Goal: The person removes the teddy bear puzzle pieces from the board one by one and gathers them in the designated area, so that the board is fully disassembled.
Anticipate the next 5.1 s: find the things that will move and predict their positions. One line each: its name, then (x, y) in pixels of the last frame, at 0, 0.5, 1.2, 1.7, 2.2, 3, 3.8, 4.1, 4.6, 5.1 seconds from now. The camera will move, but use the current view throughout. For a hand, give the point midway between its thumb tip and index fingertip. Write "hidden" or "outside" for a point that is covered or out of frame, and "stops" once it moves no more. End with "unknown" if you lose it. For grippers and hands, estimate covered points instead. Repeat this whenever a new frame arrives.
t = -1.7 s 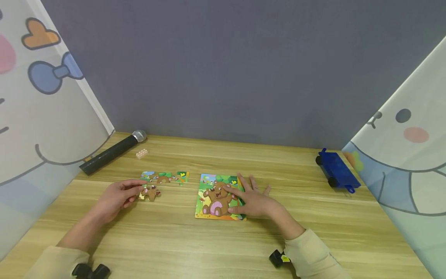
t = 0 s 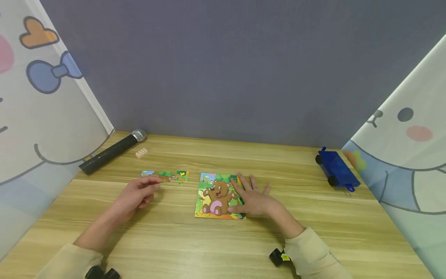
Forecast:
left hand: (158, 188) (187, 190) (210, 189) (217, 193) (219, 194) (219, 195) (220, 190) (219, 190) (217, 186) (212, 186)

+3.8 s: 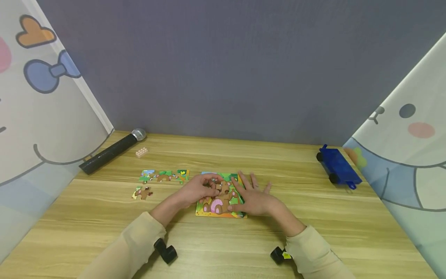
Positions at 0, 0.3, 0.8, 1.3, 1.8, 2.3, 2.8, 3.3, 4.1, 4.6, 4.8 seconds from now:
brown jigsaw piece with bear chest: (222, 190) (222, 190) (221, 189) (217, 189) (203, 187) (184, 189) (166, 192) (161, 195) stops
left hand: (221, 189) (220, 188) (218, 185) (212, 185) (199, 185) (178, 186) (160, 188) (154, 189) stops

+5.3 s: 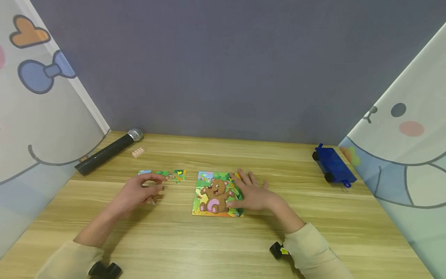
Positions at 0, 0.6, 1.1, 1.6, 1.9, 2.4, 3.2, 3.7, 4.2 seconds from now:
left hand: (159, 186) (190, 190) (213, 192) (222, 193) (225, 194) stops

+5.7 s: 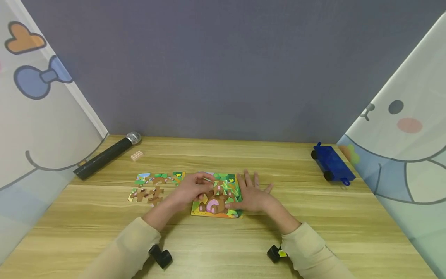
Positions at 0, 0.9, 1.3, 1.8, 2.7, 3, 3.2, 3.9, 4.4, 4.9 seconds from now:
jigsaw piece with bear paw and green leaves: (221, 188) (195, 189) (185, 190) (178, 192) stops
left hand: (213, 187) (185, 188) (176, 189) (168, 191) (168, 191) (175, 192) (183, 195) (199, 203) (200, 206) (201, 206)

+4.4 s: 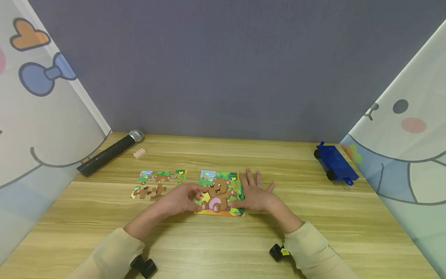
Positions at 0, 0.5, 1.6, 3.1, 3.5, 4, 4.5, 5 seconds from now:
yellow corner jigsaw piece with bear foot: (203, 206) (203, 206) (205, 203) (195, 198) (182, 200) (163, 206) (150, 210) (139, 216)
left hand: (203, 204) (203, 204) (204, 202) (189, 194) (174, 199) (154, 203) (141, 207) (131, 212)

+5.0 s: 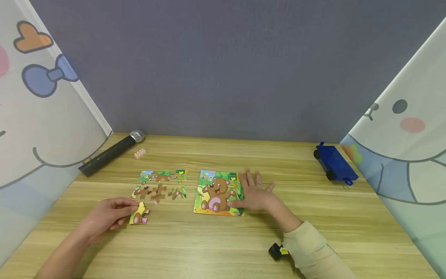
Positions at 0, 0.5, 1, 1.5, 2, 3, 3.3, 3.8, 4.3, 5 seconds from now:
left hand: (132, 211) (127, 212) (126, 210) (127, 206) (147, 203) (200, 201) (213, 205) (217, 207) (215, 209) (215, 204)

